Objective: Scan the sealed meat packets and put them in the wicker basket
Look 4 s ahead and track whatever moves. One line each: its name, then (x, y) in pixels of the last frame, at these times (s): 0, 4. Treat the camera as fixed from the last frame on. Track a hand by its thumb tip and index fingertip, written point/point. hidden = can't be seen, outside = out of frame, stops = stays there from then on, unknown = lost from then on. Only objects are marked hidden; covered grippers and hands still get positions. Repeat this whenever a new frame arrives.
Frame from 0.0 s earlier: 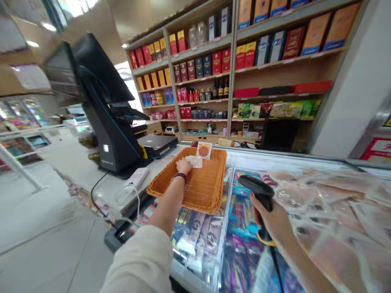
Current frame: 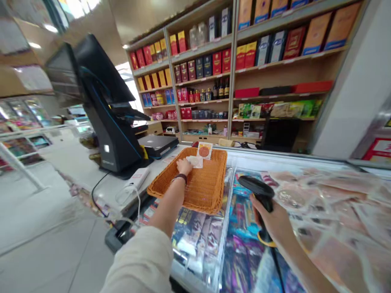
black handheld barcode scanner: (259, 194) (301, 204)
small sealed meat packet: (194, 162) (244, 168)
left hand: (190, 165)/(186, 162) (248, 176)/(241, 176)
right hand: (249, 193)/(256, 212) (288, 208)/(295, 226)

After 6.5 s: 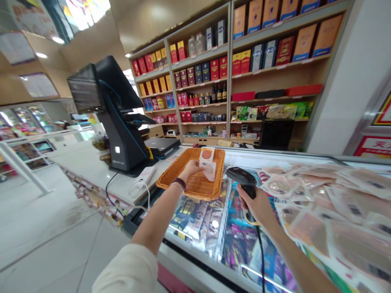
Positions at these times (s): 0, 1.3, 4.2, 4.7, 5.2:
black handheld barcode scanner: (244, 180) (262, 185) (247, 177) (248, 179) (259, 185)
small sealed meat packet: (207, 154) (207, 154) (213, 153) (198, 166) (204, 160)
small sealed meat packet: (208, 169) (243, 172) hidden hidden hidden
left hand: (209, 166)/(203, 165) (238, 177)/(241, 173) (209, 158)/(210, 156) (194, 166)/(196, 163) (203, 161)/(197, 155)
right hand: (234, 184)/(242, 198) (256, 191)/(261, 201) (238, 178)/(244, 191) (239, 182)/(245, 195) (247, 188)/(255, 201)

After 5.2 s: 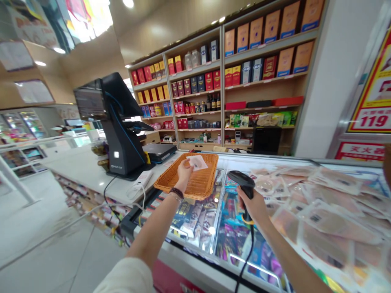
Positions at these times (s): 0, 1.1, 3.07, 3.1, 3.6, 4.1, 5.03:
black handheld barcode scanner: (244, 182) (247, 186) (288, 195) (288, 195) (256, 190) (237, 181) (237, 183)
small sealed meat packet: (198, 163) (229, 165) (320, 215) stops
left hand: (198, 164)/(192, 158) (222, 172)/(219, 164) (271, 178)/(259, 172) (272, 182)/(261, 173) (270, 205)/(258, 193) (245, 189)/(237, 189) (239, 190)/(236, 191)
right hand: (234, 185)/(241, 196) (242, 193)/(248, 202) (274, 200)/(279, 214) (274, 200)/(278, 213) (276, 212)/(247, 197) (291, 202)/(288, 191) outside

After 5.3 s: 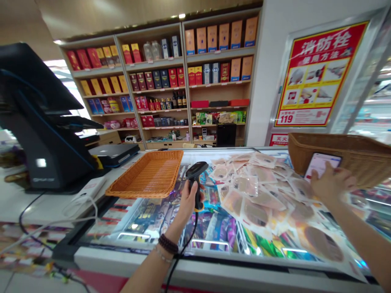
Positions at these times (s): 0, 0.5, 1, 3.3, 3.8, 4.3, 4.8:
black handheld barcode scanner: (195, 173) (192, 172) (189, 166) (134, 172) (134, 175) (182, 164) (198, 174)
small sealed meat packet: (246, 184) (243, 184) hidden (167, 169) (166, 175) stops
left hand: (198, 180)/(197, 183) (195, 178)/(194, 181) (192, 168)/(192, 175) (141, 171)/(141, 184) (140, 172)/(139, 185) (188, 162)/(186, 172) (205, 175)/(201, 185)
right hand: (314, 166)/(319, 159) (247, 190)/(241, 176) unknown

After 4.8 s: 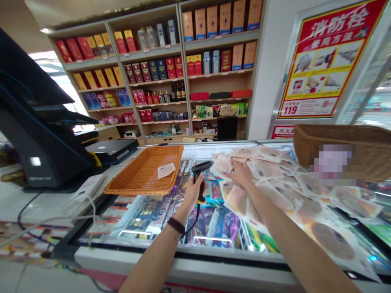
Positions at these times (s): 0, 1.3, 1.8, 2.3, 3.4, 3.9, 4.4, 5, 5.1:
black handheld barcode scanner: (200, 170) (208, 172) (165, 172) (121, 173) (202, 168) (202, 169) (203, 170) (209, 171) (209, 171)
small sealed meat packet: (222, 166) hidden (193, 149) (156, 169) (161, 167) stops
small sealed meat packet: hidden hidden hidden hidden (229, 169) (227, 169) (226, 167) (225, 160) (225, 159)

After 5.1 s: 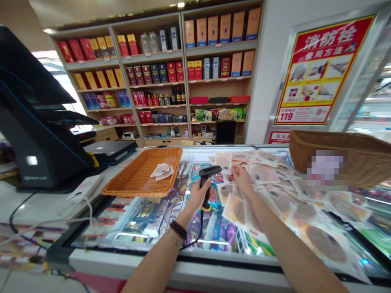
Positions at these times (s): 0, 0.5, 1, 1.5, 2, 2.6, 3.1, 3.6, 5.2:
black handheld barcode scanner: (208, 173) (206, 172) (146, 160) (116, 174) (150, 161) (203, 169) (195, 170) (203, 173) (140, 161)
small sealed meat packet: (224, 163) (223, 162) (177, 154) (144, 174) stops
small sealed meat packet: hidden hidden hidden hidden hidden (254, 171) (212, 176) (221, 164) (177, 155)
left hand: (214, 177)/(208, 185) (212, 174)/(206, 181) (153, 157)/(153, 168) (122, 167)/(121, 181) (157, 158)/(155, 170) (210, 169)/(204, 177) (201, 170)/(197, 179) (207, 174)/(202, 182) (145, 158)/(146, 171)
right hand: (229, 167)/(230, 170) (228, 166)/(230, 168) (188, 155)/(190, 158) (166, 170)/(161, 166) (211, 157)/(207, 154) (249, 174)/(262, 162) (217, 174)/(220, 170) (224, 169)/(228, 168) (180, 157)/(183, 152)

